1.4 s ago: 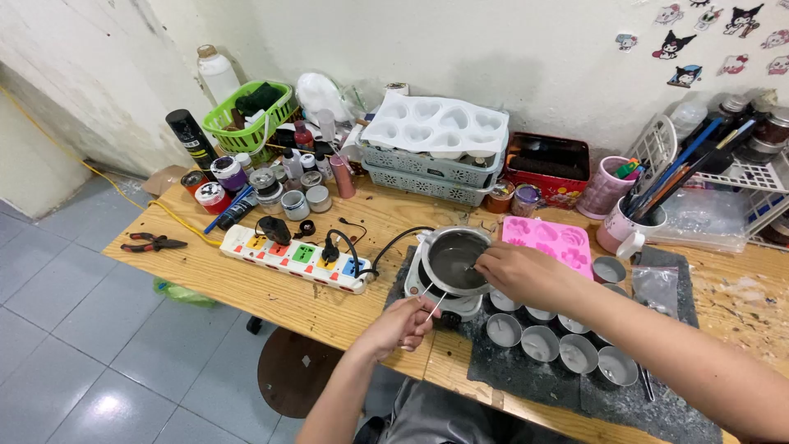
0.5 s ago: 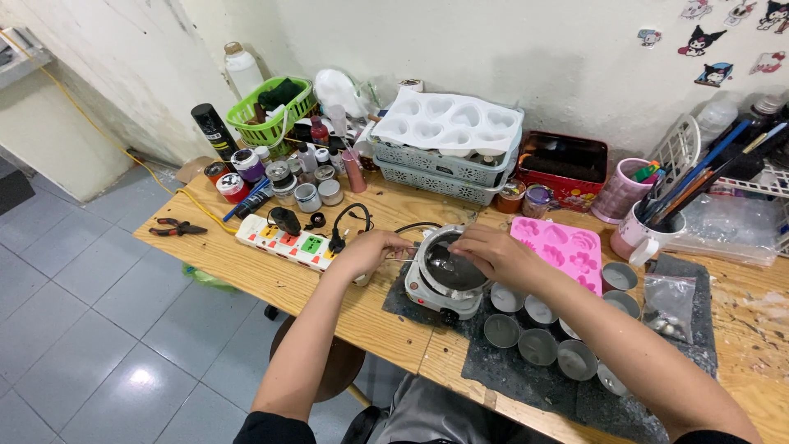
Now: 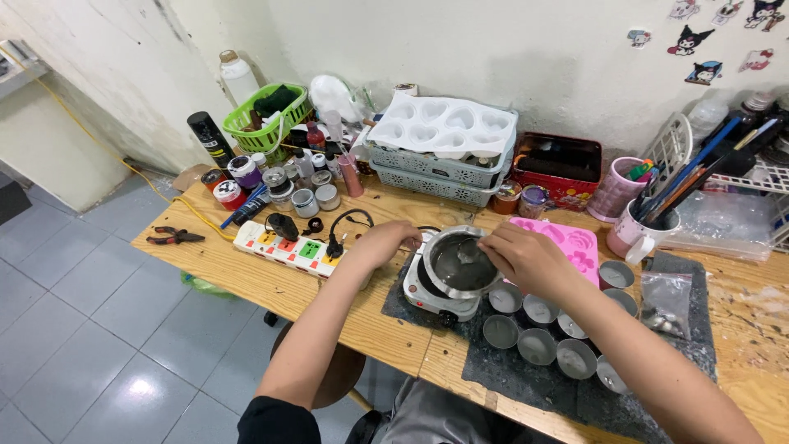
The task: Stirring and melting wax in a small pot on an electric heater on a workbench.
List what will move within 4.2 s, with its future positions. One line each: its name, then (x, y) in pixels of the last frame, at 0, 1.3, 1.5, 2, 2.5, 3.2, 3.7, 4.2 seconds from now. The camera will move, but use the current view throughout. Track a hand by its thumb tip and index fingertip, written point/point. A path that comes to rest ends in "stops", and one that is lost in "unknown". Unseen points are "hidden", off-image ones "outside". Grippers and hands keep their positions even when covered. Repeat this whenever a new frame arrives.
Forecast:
metal spoon: (475, 249) (451, 244) (445, 248) (460, 239) (444, 275) (447, 278) (481, 260) (482, 247)
left hand: (406, 243)/(417, 243) (416, 226)/(426, 227) (416, 226)/(426, 226) (417, 225)/(427, 226) (414, 227)/(423, 227) (411, 226)/(420, 227) (393, 266)/(392, 268) (424, 307)/(437, 305)
right hand: (485, 254)/(484, 244) (457, 253)/(458, 244) (455, 260)/(452, 248) (466, 255)/(465, 245) (461, 286)/(449, 279) (464, 284)/(454, 277) (489, 248)/(490, 246) (501, 253)/(497, 244)

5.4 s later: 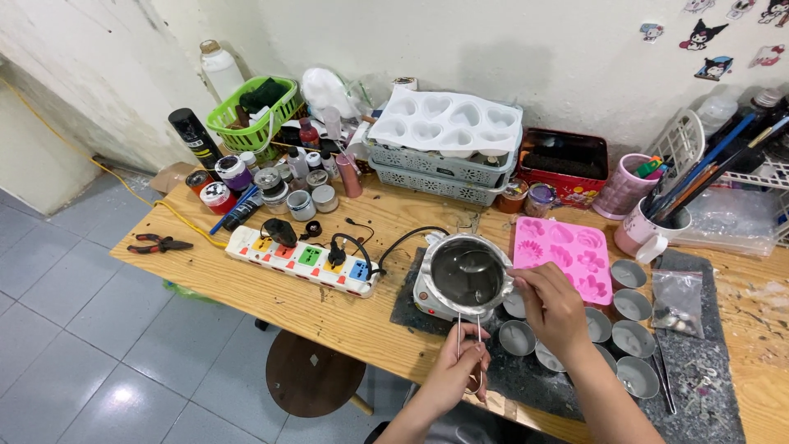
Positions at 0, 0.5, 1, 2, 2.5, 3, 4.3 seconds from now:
metal spoon: (497, 269) (480, 281) (463, 271) (487, 269) (500, 271) (500, 262) (504, 284)
right hand: (518, 280)/(514, 271) (491, 296)/(488, 285) (477, 294)/(468, 280) (501, 279)/(495, 271) (513, 275)/(509, 269) (516, 280)/(510, 266) (522, 275)/(511, 274)

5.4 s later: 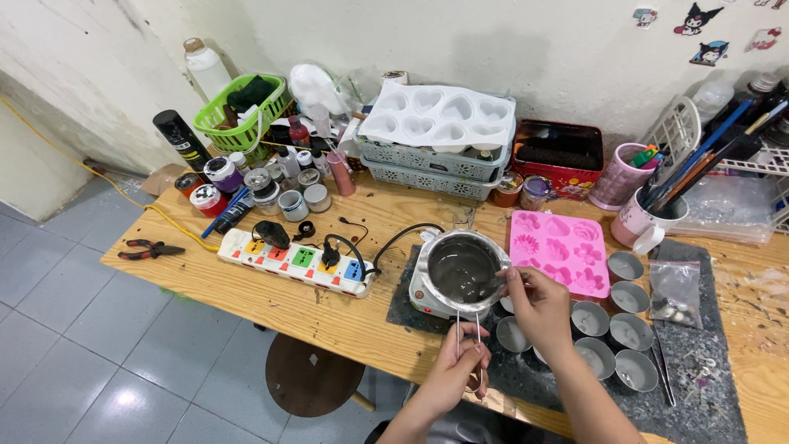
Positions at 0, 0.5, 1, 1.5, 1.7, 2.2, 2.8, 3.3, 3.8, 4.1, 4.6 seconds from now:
metal spoon: (496, 281) (494, 264) (485, 279) (496, 264) (494, 280) (493, 279) (495, 267) (492, 280) stops
right hand: (510, 273)/(500, 273) (518, 272)/(512, 264) (519, 271)/(507, 271) (514, 277)/(509, 268) (510, 288)/(504, 279) (506, 282)/(503, 273) (523, 268)/(516, 264) (515, 273)/(504, 271) (508, 296)/(507, 286) (506, 304)/(502, 291) (528, 274)/(516, 273)

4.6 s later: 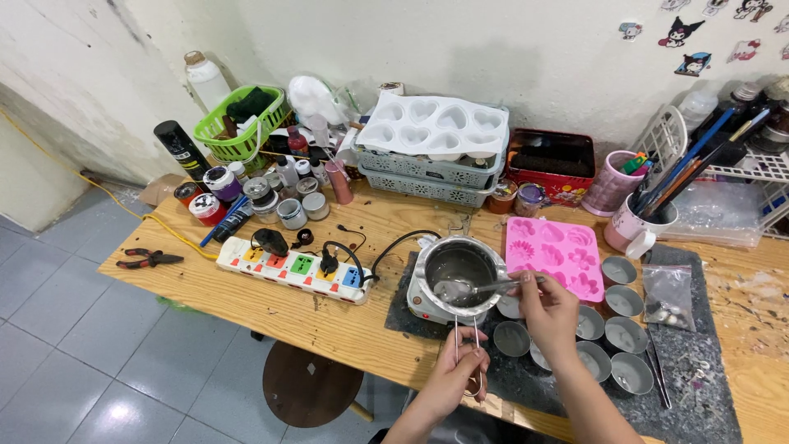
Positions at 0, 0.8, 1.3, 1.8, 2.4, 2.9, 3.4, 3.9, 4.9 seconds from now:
right hand: (525, 277)/(513, 276) (501, 295)/(497, 285) (516, 272)/(509, 269) (500, 290)/(496, 281) (521, 270)/(509, 269) (522, 273)/(514, 271) (508, 283)/(502, 281) (524, 272)/(514, 270) (504, 280)/(499, 275)

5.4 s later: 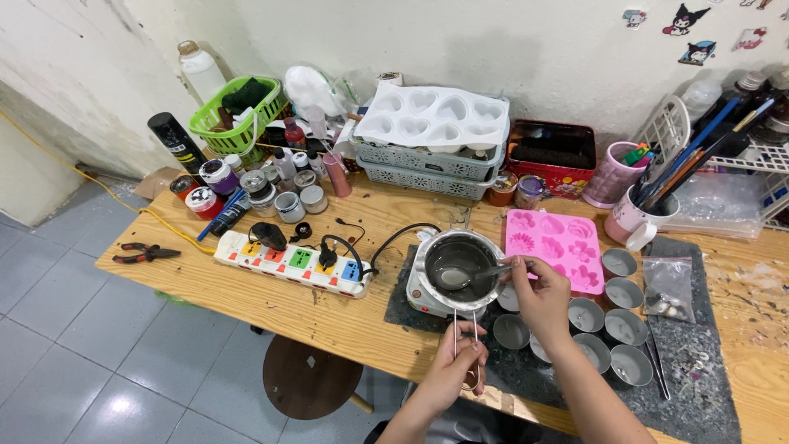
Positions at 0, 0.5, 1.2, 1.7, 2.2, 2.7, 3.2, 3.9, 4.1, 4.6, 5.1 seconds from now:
metal spoon: (485, 274) (492, 284) (475, 271) (481, 292) (482, 287) (485, 281) (479, 286) (487, 289) (489, 288) (486, 258) (485, 292)
right hand: (515, 262)/(506, 262) (503, 281)/(498, 274) (498, 276)/(493, 267) (492, 295)/(488, 290) (502, 287)/(492, 284) (499, 291)/(493, 280) (514, 285)/(502, 279) (502, 289)/(494, 287) (509, 286)/(498, 283) (505, 279)/(500, 263) (501, 296)/(493, 291)

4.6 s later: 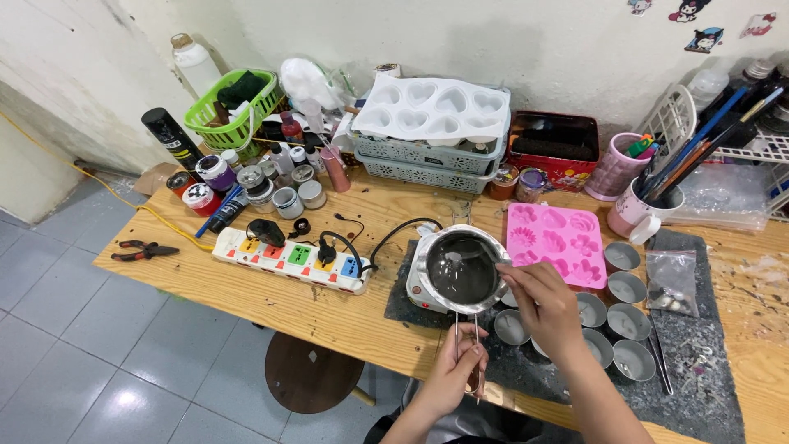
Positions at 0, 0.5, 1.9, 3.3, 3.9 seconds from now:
metal spoon: (487, 258) (487, 292) (486, 290) (491, 278) (484, 293)
right hand: (507, 280)/(502, 263) (503, 297)/(495, 291) (514, 292)/(502, 287) (507, 292)/(503, 282) (512, 294)/(499, 289)

